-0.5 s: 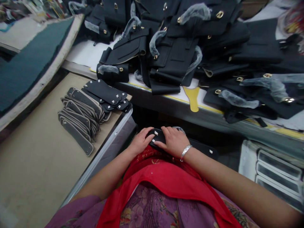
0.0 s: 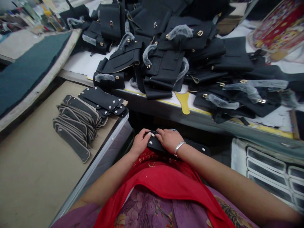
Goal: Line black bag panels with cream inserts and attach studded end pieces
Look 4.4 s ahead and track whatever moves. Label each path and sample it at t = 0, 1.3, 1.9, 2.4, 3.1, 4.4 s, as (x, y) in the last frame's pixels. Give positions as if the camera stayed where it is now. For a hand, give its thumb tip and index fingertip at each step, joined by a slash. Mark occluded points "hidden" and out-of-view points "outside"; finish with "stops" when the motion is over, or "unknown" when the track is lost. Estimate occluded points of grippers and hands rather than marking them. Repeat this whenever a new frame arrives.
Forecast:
black handbag with studded base panel: (177, 144) (180, 147) (178, 146) (181, 146) (181, 144) (184, 147)
left hand: (150, 134)/(152, 133) (172, 157)/(175, 136) (195, 166)/(195, 141) (200, 161)/(199, 142) (198, 158)/(197, 141) (205, 151)/(208, 150)
right hand: (157, 135)/(158, 132) (170, 161)/(176, 139) (218, 161)/(216, 153) (209, 151)/(214, 160) (209, 151)/(214, 160) (212, 163)/(214, 163)

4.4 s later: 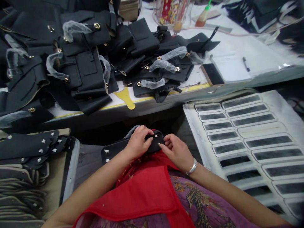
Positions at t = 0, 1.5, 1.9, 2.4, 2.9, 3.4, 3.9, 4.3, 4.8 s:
left hand: (151, 138)/(154, 135) (152, 137)/(158, 140) (152, 138)/(158, 141) (150, 139)/(155, 142) (147, 136)/(152, 137) (142, 133)/(150, 131) (138, 127)/(141, 121) (148, 154)/(145, 131) (147, 149)/(145, 128)
right hand: (161, 144)/(163, 142) (160, 141)/(161, 141) (161, 140)/(160, 139) (161, 142)/(160, 141) (155, 143)/(157, 144) (153, 140)/(156, 143) (149, 144)/(153, 147) (150, 142)/(150, 142) (143, 145)/(144, 149)

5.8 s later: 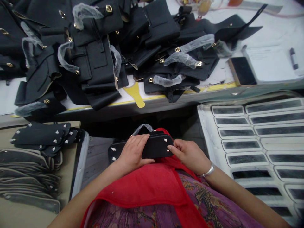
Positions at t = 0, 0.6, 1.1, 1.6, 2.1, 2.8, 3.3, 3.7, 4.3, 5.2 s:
black handbag with studded base panel: (141, 148) (142, 149) (141, 152) (141, 151) (142, 151) (152, 153) (150, 156) (143, 150) stops
left hand: (153, 161)/(149, 137) (149, 159)/(147, 138) (150, 162)/(149, 140) (169, 155)/(167, 136) (171, 157)/(167, 137) (169, 151)/(167, 139) (169, 159)/(170, 141) (166, 157)/(166, 139) (150, 151)/(151, 143) (137, 164)/(138, 142)
right hand: (169, 146)/(177, 153) (169, 147)/(177, 153) (169, 148)/(176, 154) (170, 147)/(175, 154) (171, 145)/(176, 153) (170, 152)/(179, 155) (172, 153)/(179, 156) (167, 146)/(168, 141) (162, 148)/(163, 140) (160, 153)/(159, 139)

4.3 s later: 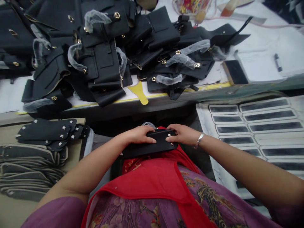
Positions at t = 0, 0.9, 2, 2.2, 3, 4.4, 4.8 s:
black handbag with studded base panel: (146, 144) (148, 143) (145, 144) (144, 143) (167, 135) outside outside
left hand: (156, 142)/(156, 136) (144, 154)/(143, 135) (121, 146)/(121, 138) (121, 145)/(121, 137) (170, 146)/(169, 111) outside outside/(98, 197)
right hand: (166, 140)/(166, 133) (165, 144)/(163, 133) (172, 140)/(169, 130) (171, 134)/(168, 128) (175, 142)/(167, 138) outside/(62, 211) (120, 202)/(124, 182)

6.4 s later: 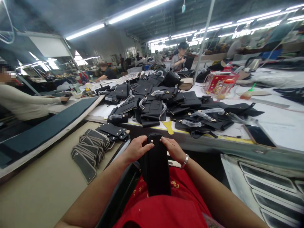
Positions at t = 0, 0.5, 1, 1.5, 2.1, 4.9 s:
left hand: (152, 145)/(148, 147) (152, 138)/(147, 145) (153, 137)/(149, 145) (152, 174)/(149, 176) (155, 186)/(152, 194) (150, 139)/(148, 137)
right hand: (160, 137)/(157, 145) (160, 137)/(159, 146) (156, 135)/(161, 142) (156, 159)/(156, 162) (158, 175)/(153, 178) (182, 97)/(181, 100)

